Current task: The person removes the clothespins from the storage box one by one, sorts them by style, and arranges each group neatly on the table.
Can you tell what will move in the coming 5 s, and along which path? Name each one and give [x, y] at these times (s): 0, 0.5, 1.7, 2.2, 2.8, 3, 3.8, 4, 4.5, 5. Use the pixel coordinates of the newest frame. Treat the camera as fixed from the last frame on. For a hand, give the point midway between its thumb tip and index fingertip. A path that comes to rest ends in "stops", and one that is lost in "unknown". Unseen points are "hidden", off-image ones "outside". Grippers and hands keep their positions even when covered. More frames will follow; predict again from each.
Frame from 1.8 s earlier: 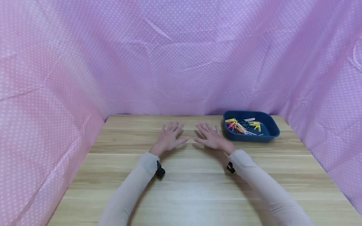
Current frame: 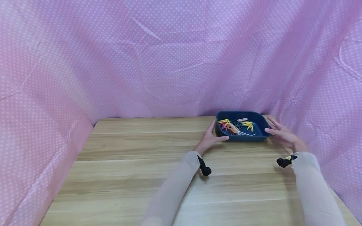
dark blue storage box: [243, 127] [241, 127] [187, 132] [170, 134] [164, 135] stops
large peach clothespin: [234, 128] [231, 129] [180, 134] [163, 136] [159, 137] stops
large white clothespin: [242, 133] [239, 134] [186, 139] [171, 142] [166, 143] stops
large light blue clothespin: [252, 135] [250, 135] [197, 141] [181, 143] [176, 144] stops
left hand: [222, 128] [219, 127] [161, 135] [143, 139] [136, 140] [136, 138] [140, 134] stops
right hand: [269, 123] [264, 127] [210, 131] [193, 133] [187, 134] [187, 134] [180, 130] [173, 132] [159, 141] [158, 142]

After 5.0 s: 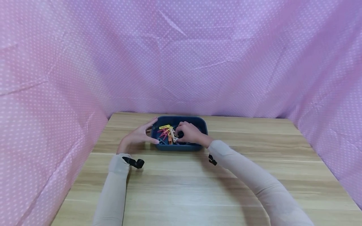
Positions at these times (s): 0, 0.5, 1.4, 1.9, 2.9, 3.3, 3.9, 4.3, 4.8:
large peach clothespin: [173, 133] [172, 134] [172, 134] [172, 134] [173, 134] [173, 133] [178, 124] [198, 117] [221, 123]
right hand: [174, 140] [169, 136] [170, 135] [169, 134] [169, 136] [170, 135] [175, 126] [196, 118] [220, 124]

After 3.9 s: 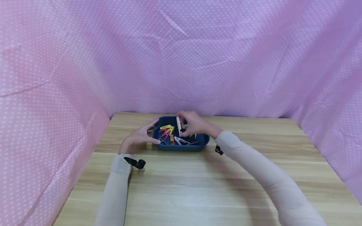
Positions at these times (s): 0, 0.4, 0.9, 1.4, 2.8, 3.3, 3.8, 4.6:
large peach clothespin: [179, 125] [200, 117] [225, 123] [222, 130] [215, 130] stops
right hand: [176, 126] [197, 119] [222, 125] [220, 132] [211, 131] [213, 129] [209, 124] [198, 123]

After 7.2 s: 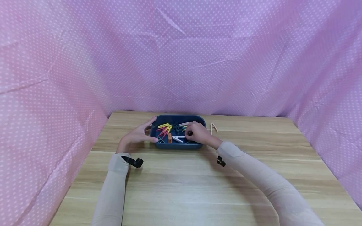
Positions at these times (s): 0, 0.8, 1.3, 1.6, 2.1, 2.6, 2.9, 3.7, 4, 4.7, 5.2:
large white clothespin: [178, 138] [181, 132] [191, 125] [201, 123] [218, 125] [225, 127] [225, 130] [223, 130] [224, 130] [221, 129] [221, 129]
right hand: [184, 137] [187, 132] [198, 125] [209, 123] [226, 126] [233, 129] [233, 132] [231, 136] [229, 139] [225, 138] [224, 136]

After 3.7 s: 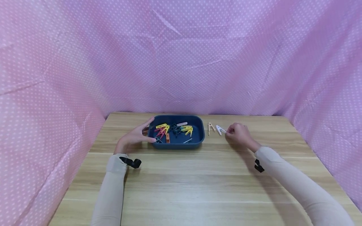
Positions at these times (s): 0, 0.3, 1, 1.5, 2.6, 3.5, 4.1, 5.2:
large light blue clothespin: [187, 141] [187, 141] [187, 141] [187, 141] [187, 141] [187, 141] [187, 141] [181, 136]
right hand: [228, 135] [226, 138] [222, 137] [221, 135] [209, 123] [190, 132] [187, 140] [187, 139]

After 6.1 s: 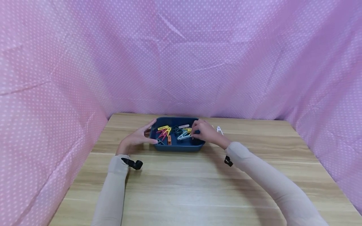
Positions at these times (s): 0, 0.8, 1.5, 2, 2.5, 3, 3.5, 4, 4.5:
large light blue clothespin: [184, 136] [196, 127] [223, 125] [230, 130] [229, 133] [229, 135] [227, 135] stops
right hand: [190, 137] [204, 129] [231, 130] [237, 135] [235, 139] [233, 143] [230, 143] [229, 145] [226, 142]

